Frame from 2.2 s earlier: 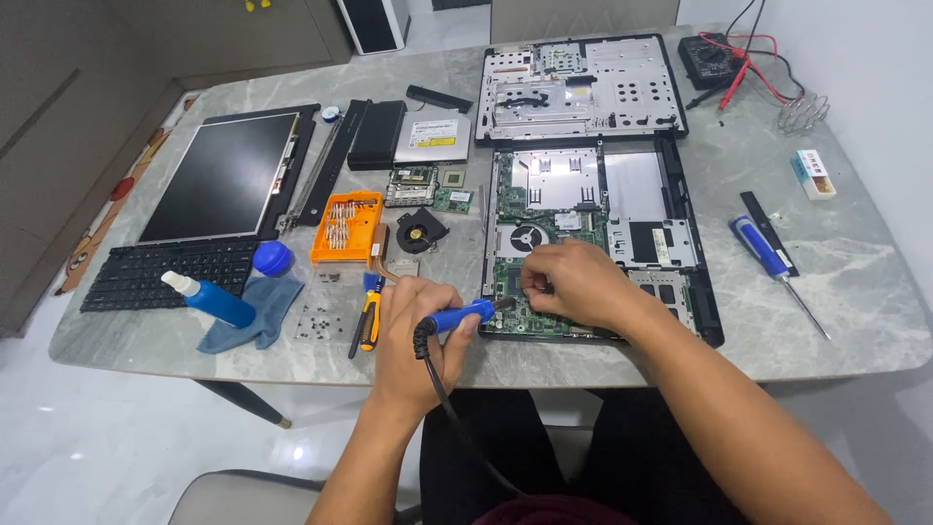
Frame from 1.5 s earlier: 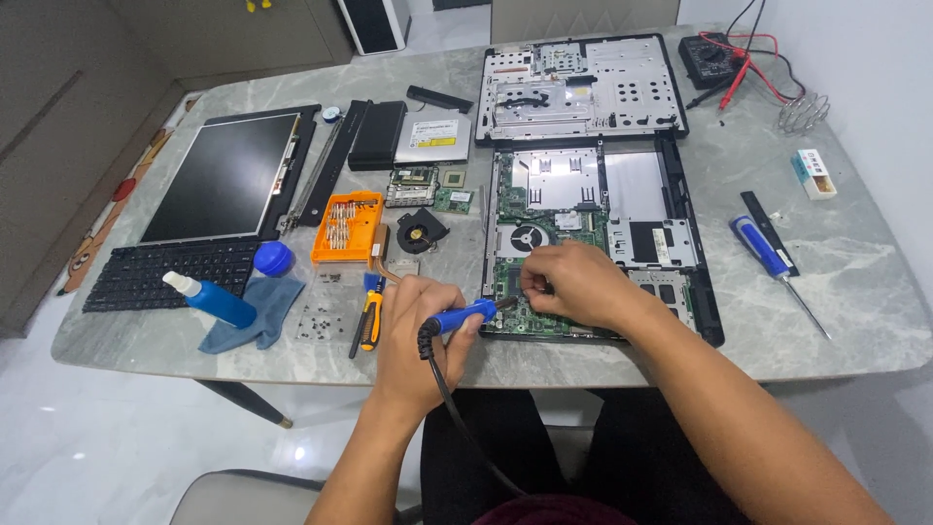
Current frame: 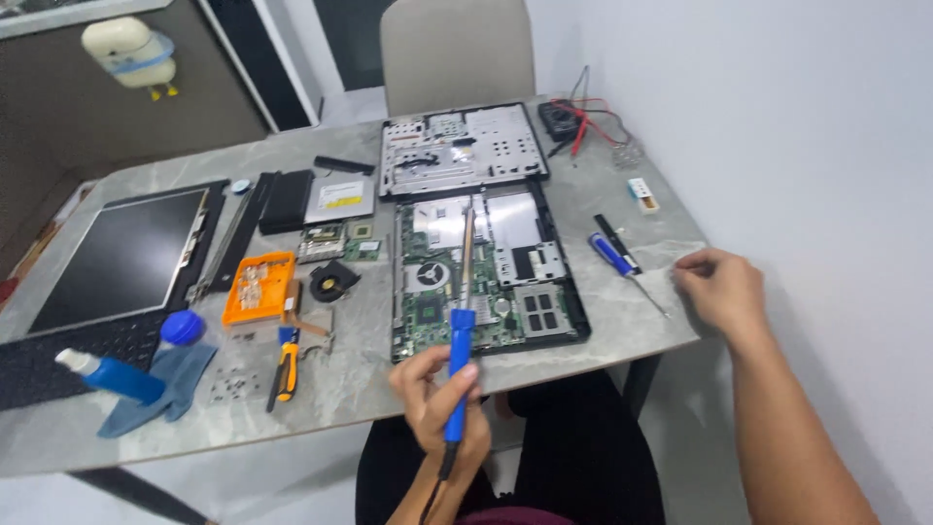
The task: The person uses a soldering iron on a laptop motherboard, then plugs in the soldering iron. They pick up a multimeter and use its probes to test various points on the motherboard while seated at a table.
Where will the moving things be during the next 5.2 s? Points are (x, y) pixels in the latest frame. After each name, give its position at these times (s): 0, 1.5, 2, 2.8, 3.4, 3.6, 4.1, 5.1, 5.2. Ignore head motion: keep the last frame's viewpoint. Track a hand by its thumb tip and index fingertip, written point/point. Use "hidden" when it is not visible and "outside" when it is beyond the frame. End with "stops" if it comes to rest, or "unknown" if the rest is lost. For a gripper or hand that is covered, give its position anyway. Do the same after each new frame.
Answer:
blue soldering iron: (462, 328) (728, 263) (712, 262) stops
left hand: (468, 374)/(474, 371) (631, 310)/(598, 266) (639, 294)/(596, 248) (715, 344)/(740, 304) (716, 350)/(742, 297) (717, 351)/(739, 298) (715, 355)/(734, 302) (735, 344)/(746, 295) (731, 342)/(741, 293)
right hand: (679, 275)/(680, 268) (742, 320)/(751, 296) (732, 312)/(739, 291) (734, 320)/(733, 293) (730, 330)/(747, 294) (733, 335)/(759, 302) outside/(750, 504) outside outside

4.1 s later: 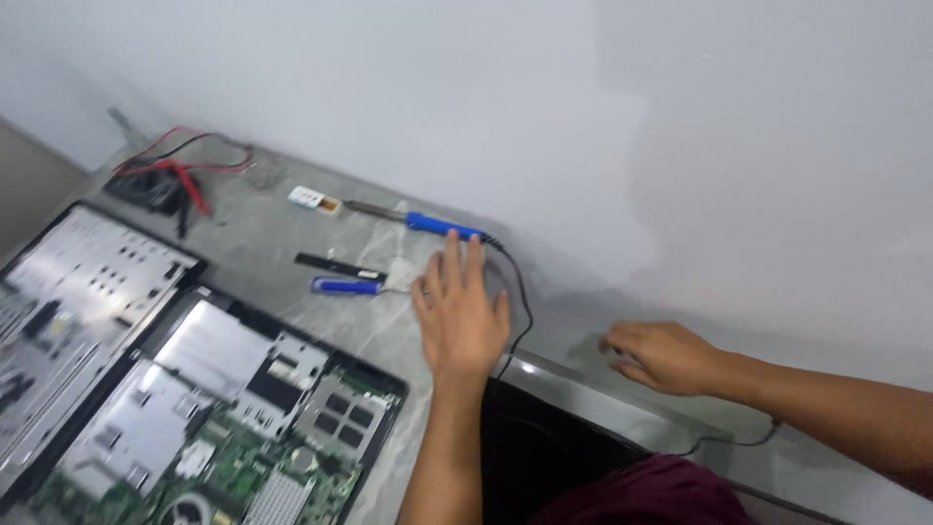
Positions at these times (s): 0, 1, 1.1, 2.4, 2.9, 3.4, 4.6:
small white and teal flux box: (315, 201) (315, 201) (315, 201) (315, 201) (315, 201) (315, 201) (283, 224)
left hand: (501, 295)/(472, 241) (503, 272)/(473, 227) (499, 273)/(468, 228) (488, 288)/(456, 236) (486, 287)/(456, 232) (441, 394)/(449, 346) outside
right hand: (621, 364)/(602, 349) (743, 496)/(741, 493) (746, 482)/(747, 481) unknown

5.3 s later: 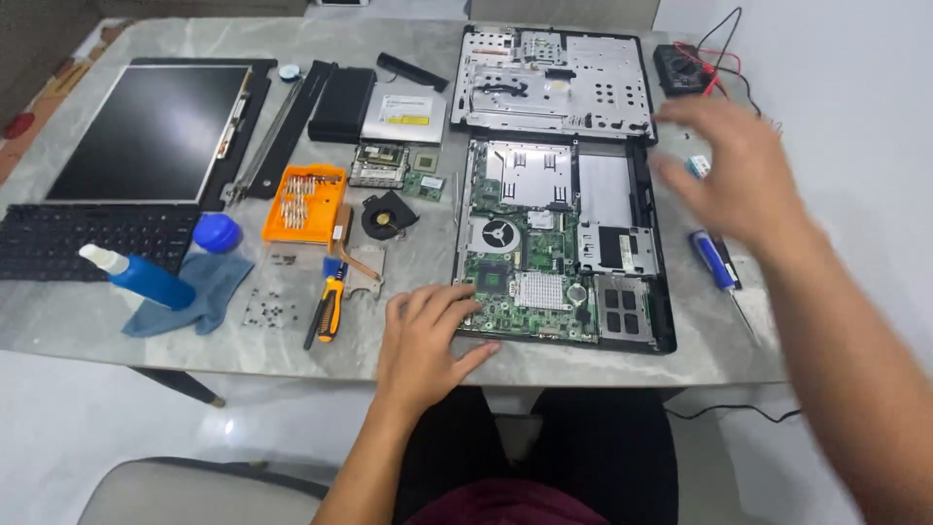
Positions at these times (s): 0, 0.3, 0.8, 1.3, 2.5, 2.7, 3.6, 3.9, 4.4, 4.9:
small brush with blue bristles: (324, 299) (324, 299) (324, 299) (324, 299) (324, 299) (322, 294) (318, 275) (372, 263) (490, 287) (482, 273)
left hand: (498, 345)/(479, 308) (491, 340)/(461, 283) (492, 339)/(464, 290) (493, 340)/(469, 309) (487, 341)/(451, 280) (480, 331)/(444, 280) (466, 332)/(447, 320) (477, 347)/(462, 322) (485, 342)/(463, 330) (485, 341)/(462, 334)
right hand: (656, 168)/(658, 127) (591, 321)/(598, 284) (647, 277)/(648, 261) (616, 288)/(619, 268) (374, 326)/(344, 313) (333, 335)/(306, 331) (282, 336)/(283, 339) (346, 241)/(319, 224) (493, 267)/(480, 258) (492, 255)/(478, 247)

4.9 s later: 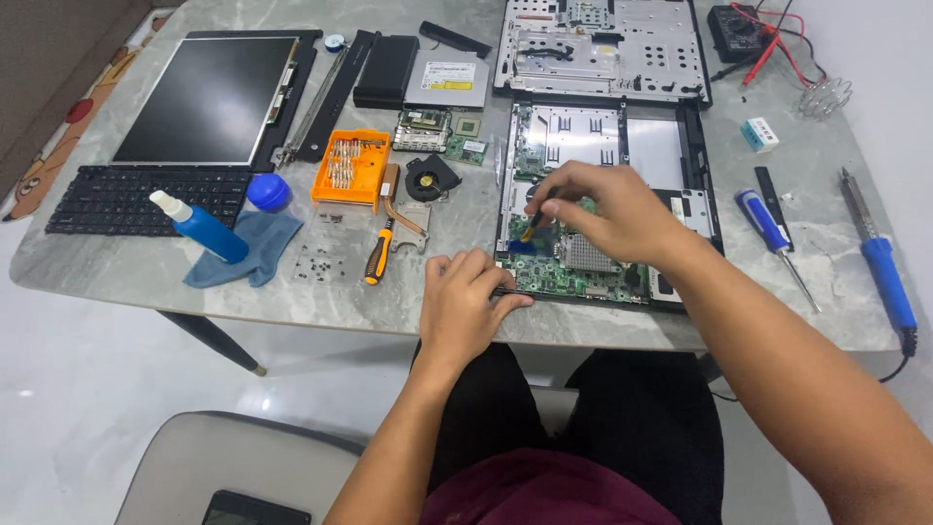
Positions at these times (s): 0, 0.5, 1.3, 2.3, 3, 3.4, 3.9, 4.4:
laptop base with green motherboard: (606, 200) (606, 200) (606, 200) (606, 200) (606, 200) (613, 202) (590, 218) (535, 238)
small brush with blue bristles: (534, 223) (542, 211) (535, 218) (756, 271) (761, 263) stops
left hand: (531, 299)/(508, 290) (528, 299)/(507, 290) (530, 299)/(507, 289) (540, 305)/(518, 293) (553, 308)/(507, 244) (545, 301)/(500, 245) (547, 307)/(470, 292) (519, 288)/(458, 229)
right hand: (544, 205)/(530, 197) (557, 187)/(548, 176) (549, 198)/(543, 190) (747, 231)/(746, 222) (653, 322)/(670, 286) (671, 312)/(695, 309) (640, 324)/(673, 326) (638, 384)/(657, 329)

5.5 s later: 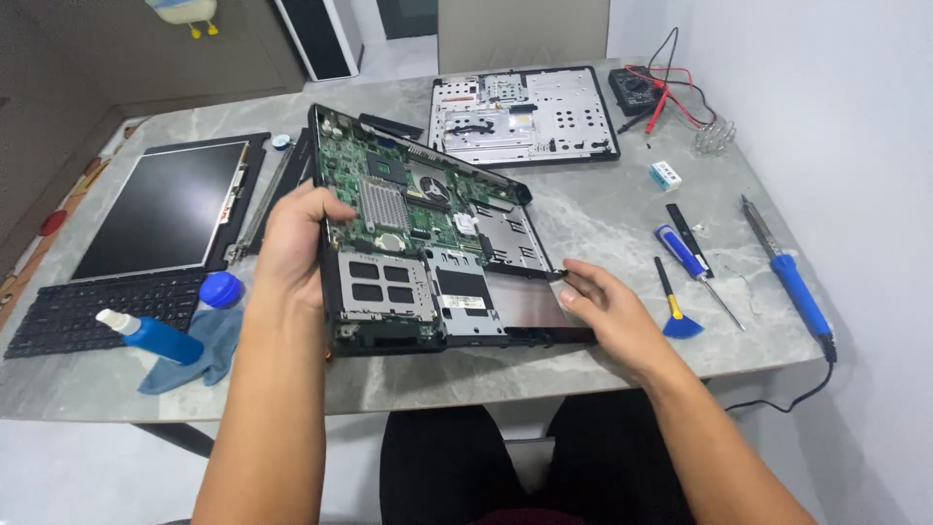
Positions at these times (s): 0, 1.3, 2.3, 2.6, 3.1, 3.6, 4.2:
laptop base with green motherboard: (430, 248) (523, 295) (519, 357) (522, 362) (553, 314) (530, 305) (535, 293)
left hand: (348, 217)/(345, 187) (387, 324)/(397, 303) (396, 337)/(385, 314) (402, 329)/(380, 317) (441, 280)/(422, 261) (426, 278)/(409, 250) (449, 269)/(432, 242)
right hand: (559, 292)/(566, 262) (663, 285)/(665, 245) (665, 359)/(665, 337) (676, 368)/(674, 350) (667, 404)/(681, 336) (623, 404)/(637, 382) (631, 386)/(645, 364)

